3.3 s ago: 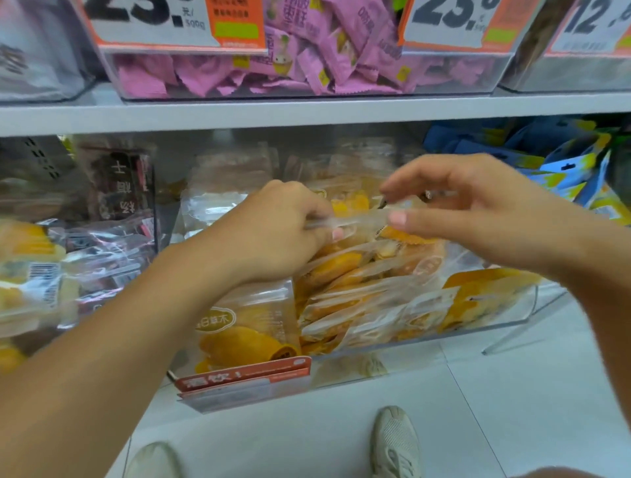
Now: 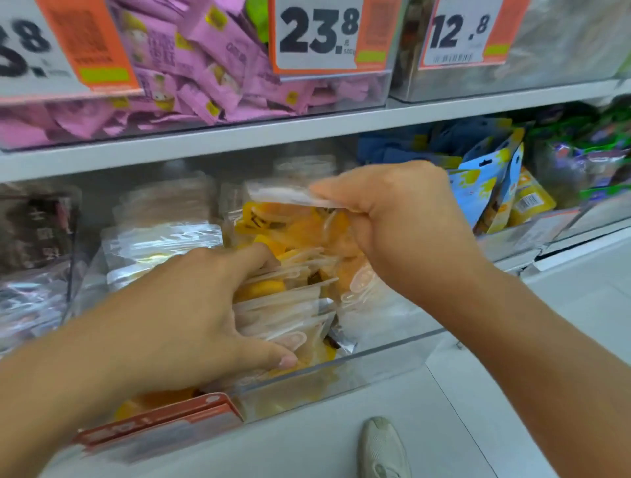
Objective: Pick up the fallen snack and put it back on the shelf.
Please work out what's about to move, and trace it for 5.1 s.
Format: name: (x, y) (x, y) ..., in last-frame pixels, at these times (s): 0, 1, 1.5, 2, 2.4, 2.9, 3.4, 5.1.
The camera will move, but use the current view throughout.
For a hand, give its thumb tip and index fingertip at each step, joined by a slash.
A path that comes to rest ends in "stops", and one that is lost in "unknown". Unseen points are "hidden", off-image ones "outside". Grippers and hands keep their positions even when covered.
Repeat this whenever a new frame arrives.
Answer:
yellow-label dried mango packet: hidden (268, 238) (295, 227) (282, 218) (292, 212) (266, 221) (267, 227) hidden
left hand: (309, 361)/(289, 274) (303, 329)/(275, 214) (294, 319)/(266, 180) (224, 210)/(221, 213) (238, 237)/(214, 205) (237, 231)/(235, 239) (241, 231)/(259, 229) unknown
right hand: (349, 205)/(323, 203) (283, 223)/(258, 216) (326, 203)/(314, 199) (328, 206)/(322, 211) (351, 203)/(341, 199) (295, 202)/(293, 174) (274, 200)/(274, 212) (368, 335)/(375, 340)

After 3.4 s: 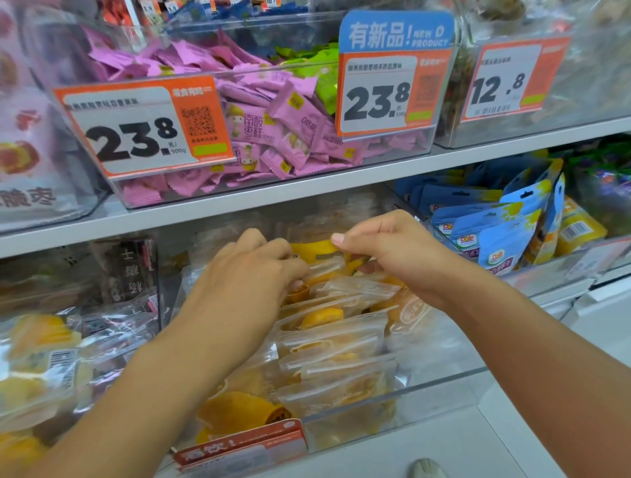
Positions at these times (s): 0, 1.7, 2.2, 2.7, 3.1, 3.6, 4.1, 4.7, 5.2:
dark dried bayberry packet: hidden hidden (392, 342) (383, 323) (396, 321) (417, 318) (278, 303) (121, 281) (120, 280)
right hand: (331, 238)/(330, 249) (425, 366)/(430, 372) (407, 319)/(414, 326) (384, 340)/(361, 309) (361, 340)/(363, 328) (438, 333)/(428, 316) (255, 319)/(268, 309) (104, 296)/(95, 284) (108, 280)/(100, 260)

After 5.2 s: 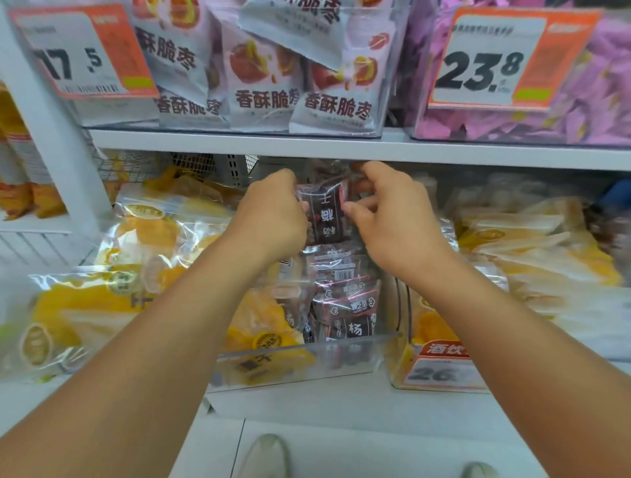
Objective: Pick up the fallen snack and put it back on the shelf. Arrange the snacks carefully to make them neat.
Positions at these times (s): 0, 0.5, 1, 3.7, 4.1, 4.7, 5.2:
dark dried bayberry packet: (325, 209) (339, 208) (327, 214) stops
left hand: (303, 208)/(301, 203) (345, 220)/(339, 208) (600, 347)/(526, 239) unknown
right hand: (351, 202)/(348, 183) (368, 234)/(374, 241) (593, 273)/(562, 217) unknown

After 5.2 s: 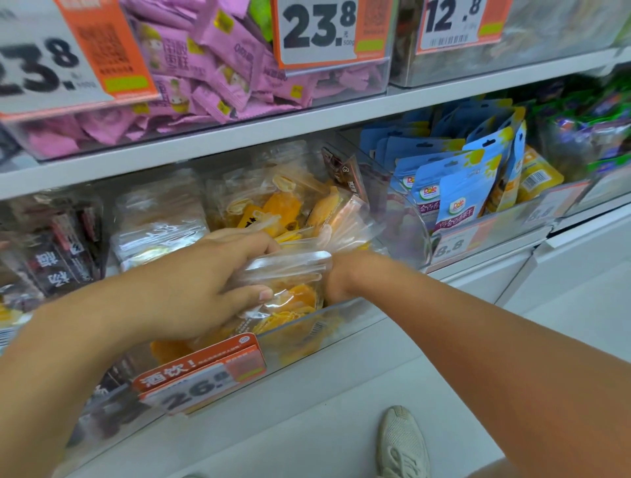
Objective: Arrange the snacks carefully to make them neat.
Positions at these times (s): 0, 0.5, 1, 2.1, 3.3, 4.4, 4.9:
clear and yellow mango packet: hidden hidden hidden (346, 277) (363, 261) (347, 276) (345, 278)
left hand: (277, 291)/(284, 266) (268, 292)/(278, 263) (270, 293)/(279, 260) (268, 293)/(273, 259) (321, 283)/(308, 244) (319, 280)/(300, 259) (308, 286)/(296, 264)
right hand: (328, 305)/(323, 299) (331, 310)/(334, 307) (331, 302)/(329, 301) (361, 262)/(361, 267) (350, 240)/(371, 239) (404, 254)/(374, 248) (364, 272)/(391, 285)

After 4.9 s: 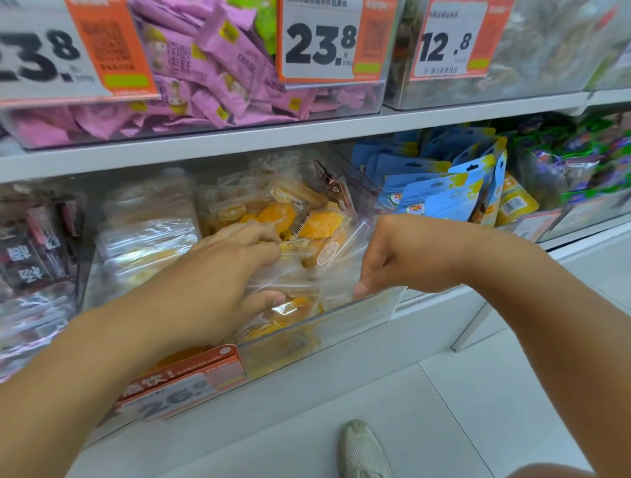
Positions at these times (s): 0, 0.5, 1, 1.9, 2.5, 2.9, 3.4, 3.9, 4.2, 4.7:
clear dried mango pouch with oval logo: (333, 246) (330, 258) (328, 256) (320, 257) (348, 257) (334, 271) (308, 287) (285, 295) (257, 300) (248, 294)
left hand: (293, 294)/(282, 271) (343, 305)/(335, 280) (317, 302)/(305, 313) (325, 310)/(307, 312) (320, 309)/(299, 321) (325, 316)/(315, 313) (313, 329)/(304, 287) (232, 309)/(234, 287) (228, 307)/(220, 298) (217, 310)/(204, 320)
right hand: (348, 283)/(374, 297) (342, 278)/(306, 228) (339, 246)/(302, 230) (333, 253)/(299, 228) (364, 256)/(345, 258) (341, 289)/(340, 274) (294, 282)/(283, 231) (321, 275)/(309, 261) (271, 318)/(281, 295) (273, 299)/(294, 284)

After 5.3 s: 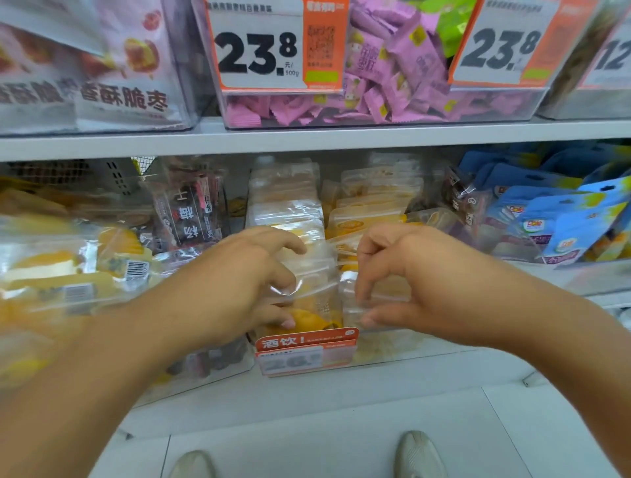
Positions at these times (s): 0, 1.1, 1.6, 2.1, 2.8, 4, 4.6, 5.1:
yellow-label dried mango packet: (396, 227) (396, 227) (396, 227) (359, 223) hidden hidden hidden hidden
clear dried mango pouch with oval logo: (375, 294) (390, 292) stops
clear dried mango pouch with oval logo: hidden (368, 200) (368, 200) (368, 200) (381, 226) (364, 227) stops
clear dried mango pouch with oval logo: hidden hidden hidden hidden (368, 203) (358, 208) (368, 201) (343, 215)
left hand: (306, 330)/(277, 320) (360, 238)/(359, 224) (361, 262)/(378, 257) (384, 239)/(372, 198) (387, 228)/(364, 252) (375, 246)/(367, 269) (344, 240)/(334, 214) (343, 237)/(315, 229)
right hand: (358, 327)/(358, 306) (371, 244)/(362, 262) (432, 240)/(414, 232) (359, 225)/(358, 231) (379, 223)/(414, 237) (358, 217)/(365, 216) (381, 204)/(358, 191) (337, 216)/(347, 216)

